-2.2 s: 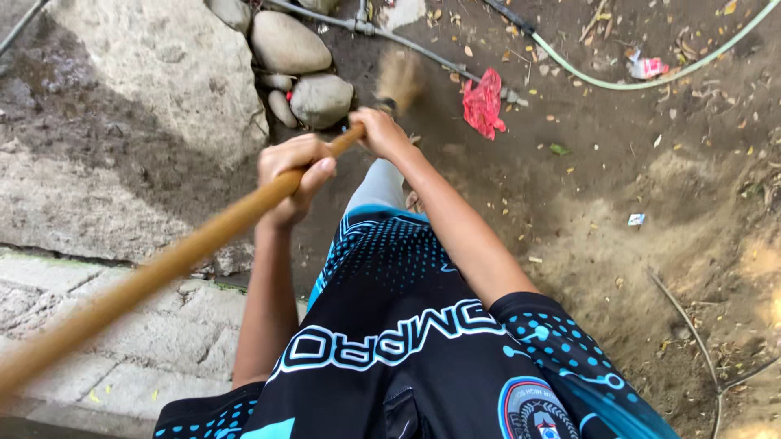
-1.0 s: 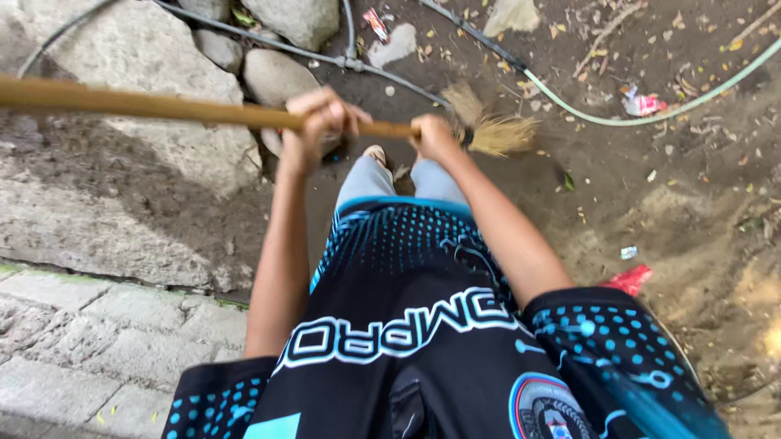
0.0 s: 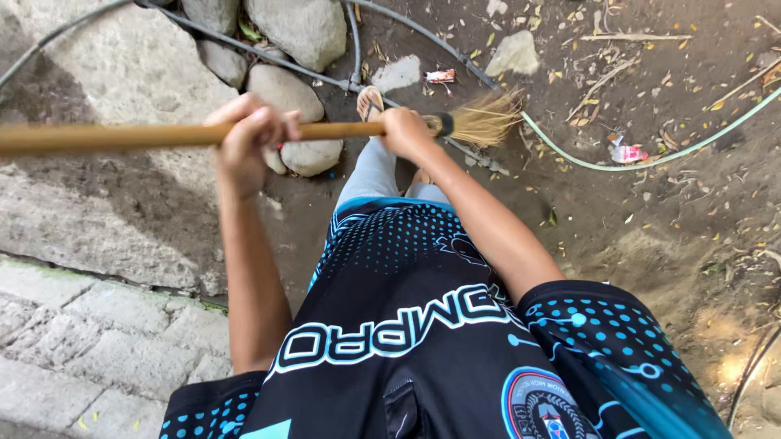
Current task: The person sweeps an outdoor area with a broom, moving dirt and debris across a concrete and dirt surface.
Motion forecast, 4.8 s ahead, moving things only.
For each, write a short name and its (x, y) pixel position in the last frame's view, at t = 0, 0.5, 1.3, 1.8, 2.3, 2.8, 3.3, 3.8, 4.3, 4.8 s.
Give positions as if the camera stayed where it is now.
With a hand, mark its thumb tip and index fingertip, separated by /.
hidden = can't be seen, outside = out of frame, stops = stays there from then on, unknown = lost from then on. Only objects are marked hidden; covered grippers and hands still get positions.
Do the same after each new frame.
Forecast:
long-handled straw broom: (330, 130) (300, 95) (287, 15) outside outside outside outside outside outside outside
small red and white wrapper: (441, 76) (528, 133) (578, 166) stops
left hand: (261, 111)/(262, 136) (234, 54)/(235, 77) outside outside outside outside outside outside outside unknown
right hand: (381, 135)/(376, 131) (350, 111)/(351, 102) (355, 43)/(356, 37) outside outside outside outside outside outside outside

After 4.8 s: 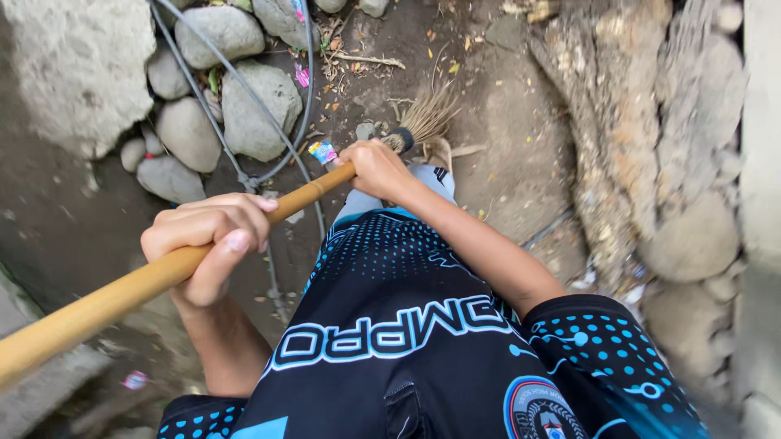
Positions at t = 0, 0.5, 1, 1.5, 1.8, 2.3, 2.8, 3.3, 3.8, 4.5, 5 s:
long-handled straw broom: (311, 191) (386, 219) (413, 240) (427, 313) (427, 343) (444, 314) (432, 375) (392, 215) (375, 189) (326, 212) (346, 207)
left hand: (242, 235)/(231, 258) (367, 252)/(378, 278) (395, 277)/(408, 290) (423, 392)/(434, 388) (429, 418)/(440, 413) (426, 388)/(440, 387) outside (383, 256)/(395, 255) (340, 225)/(366, 236) (275, 272)/(319, 277) (318, 243)/(343, 248)
right hand: (349, 171)/(344, 165) (403, 175)/(400, 175) (435, 203)/(427, 198) (429, 248)/(423, 248) (419, 287)/(416, 284) (449, 254)/(448, 252) (426, 296)/(421, 298) (393, 176)/(388, 180) (386, 154)/(379, 160) (331, 173)/(334, 168) (346, 179)/(353, 167)

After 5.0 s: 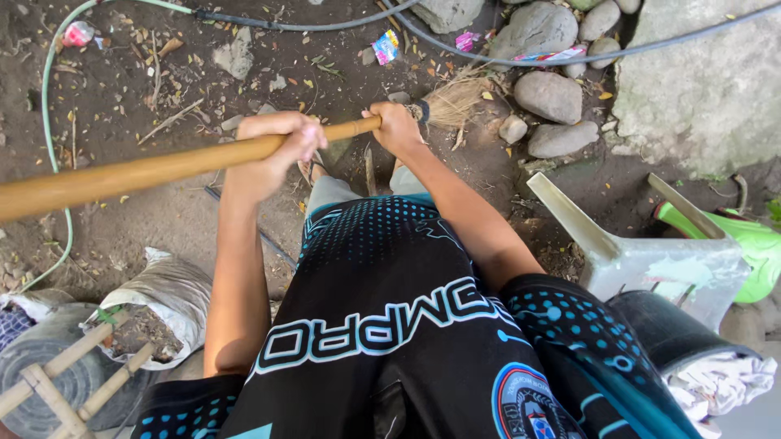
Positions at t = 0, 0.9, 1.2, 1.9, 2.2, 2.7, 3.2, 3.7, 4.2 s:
long-handled straw broom: (339, 130) (382, 150) (308, 172) (294, 176) (336, 135) (267, 104) (120, 111) (132, 118) (286, 106)
left hand: (310, 130)/(303, 155) (342, 158)/(349, 165) (237, 190)/(236, 212) (222, 169)/(226, 191) (296, 114)/(289, 139) (191, 68)/(198, 92) outside outside (214, 81)/(226, 97)
right hand: (364, 113)/(376, 122) (411, 127)/(422, 136) (353, 147)/(365, 150) (341, 162)/(352, 167) (366, 137)/(371, 138) (328, 113)/(322, 105) (208, 101)/(224, 107) (215, 111)/(232, 118) (335, 99)/(342, 100)

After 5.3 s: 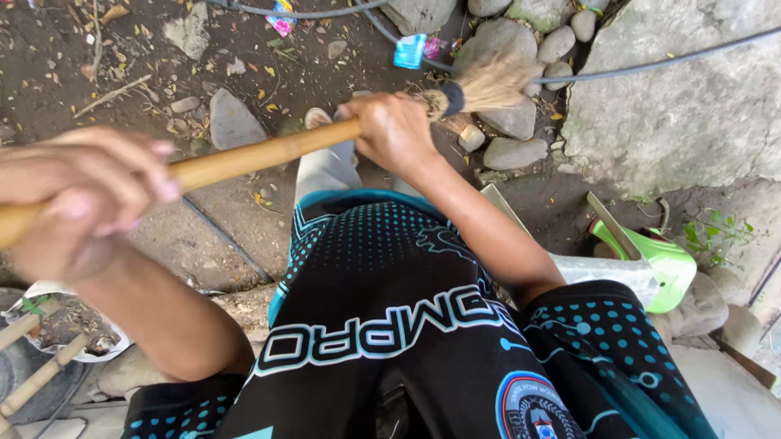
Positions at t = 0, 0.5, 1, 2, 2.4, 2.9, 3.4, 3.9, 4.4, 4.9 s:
long-handled straw broom: (278, 150) (240, 140) (316, 131) (261, 152) (353, 113) (273, 122) (242, 100) (210, 49) (308, 112) (326, 195)
blue packet: (409, 50) (369, 42) stops
left hand: (89, 183)/(121, 218) (29, 170)/(66, 208) (262, 130)/(275, 140) (164, 168)/(172, 199) (282, 100)/(289, 126) (189, 132)/(190, 172) (139, 89)/(134, 132) (16, 32)/(40, 77) (167, 98)/(193, 128) (299, 237)/(273, 256)
right hand: (360, 129)/(354, 124) (309, 118)/(308, 114) (360, 112)/(366, 113) (299, 134)/(313, 135) (405, 108)/(410, 106) (310, 106)/(321, 105) (284, 82)/(300, 88) (280, 38)/(276, 28) (371, 125)/(368, 107) (344, 168)/(357, 169)

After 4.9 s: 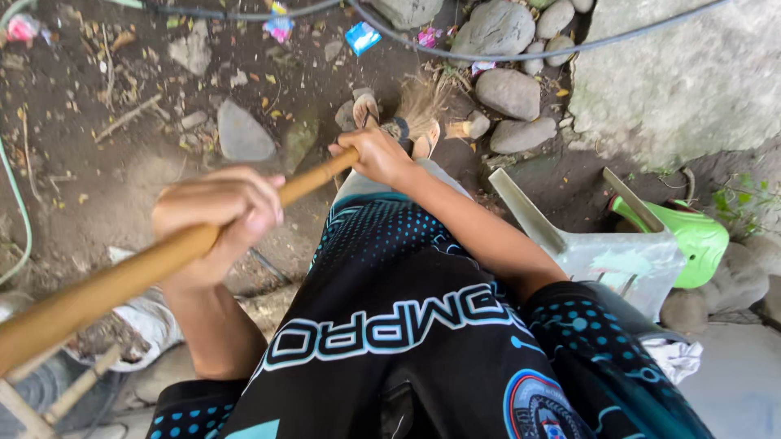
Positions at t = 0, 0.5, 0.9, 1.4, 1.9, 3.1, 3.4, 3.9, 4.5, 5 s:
long-handled straw broom: (311, 179) (377, 142) (297, 187) (342, 167) (286, 119) (163, 66) (134, 96) outside (102, 113) (260, 150)
multicolored snack wrapper: (278, 23) (278, 23) (278, 23) (278, 23) (278, 23) (278, 23) (278, 23) (184, 14) (208, 27) (208, 27)
blue packet: (362, 38) (362, 38) (362, 38) (362, 38) (362, 38) outside outside outside outside outside
white wrapper with pink edges: (483, 67) (483, 67) (409, 74) (398, 80) (356, 40) outside outside outside hidden hidden
left hand: (269, 212)/(249, 234) (339, 157)/(342, 181) (258, 230)/(260, 245) (312, 190)/(318, 210) (221, 136)/(224, 155) (48, 65)/(59, 79) outside outside outside (177, 154)/(180, 176)
right hand: (335, 155)/(348, 155) (405, 114)/(414, 120) (316, 153)/(330, 149) (364, 134)/(365, 134) (325, 104)/(337, 106) (228, 59)/(231, 59) (222, 91)/(227, 90) (107, 104)/(108, 100) (174, 97)/(185, 93) (313, 149)/(316, 148)

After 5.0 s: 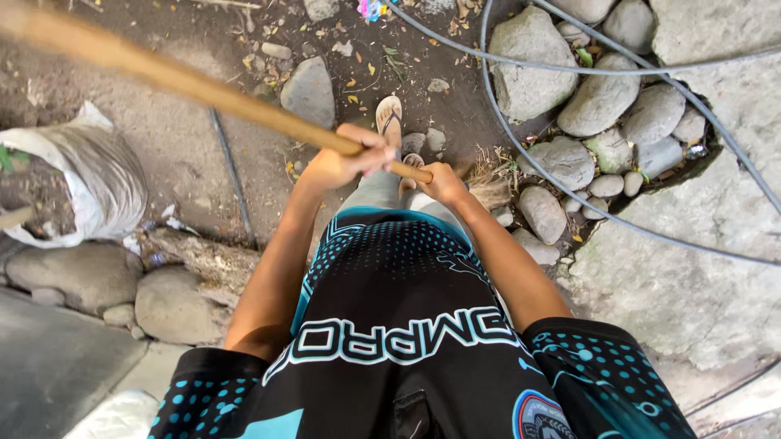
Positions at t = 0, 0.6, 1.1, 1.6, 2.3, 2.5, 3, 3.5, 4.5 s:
long-handled straw broom: (400, 168) (264, 191) (162, 112) (163, 110) (154, 151) (286, 194) (148, 197) (234, 102) outside
multicolored snack wrapper: (371, 9) (371, 9) outside outside stops
left hand: (391, 160)/(371, 174) (175, 226)/(188, 250) (73, 129)/(72, 151) (18, 62)/(36, 98) (6, 144)/(33, 159) (207, 192)/(208, 210) (4, 229)/(23, 250) (146, 71)/(157, 88) outside
right hand: (413, 179)/(414, 180) (305, 169)/(326, 170) (217, 93)/(224, 92) (233, 125)/(237, 122) (237, 156)/(245, 146) (337, 195)/(339, 193) (217, 167)/(232, 173) (298, 112)/(298, 112) outside

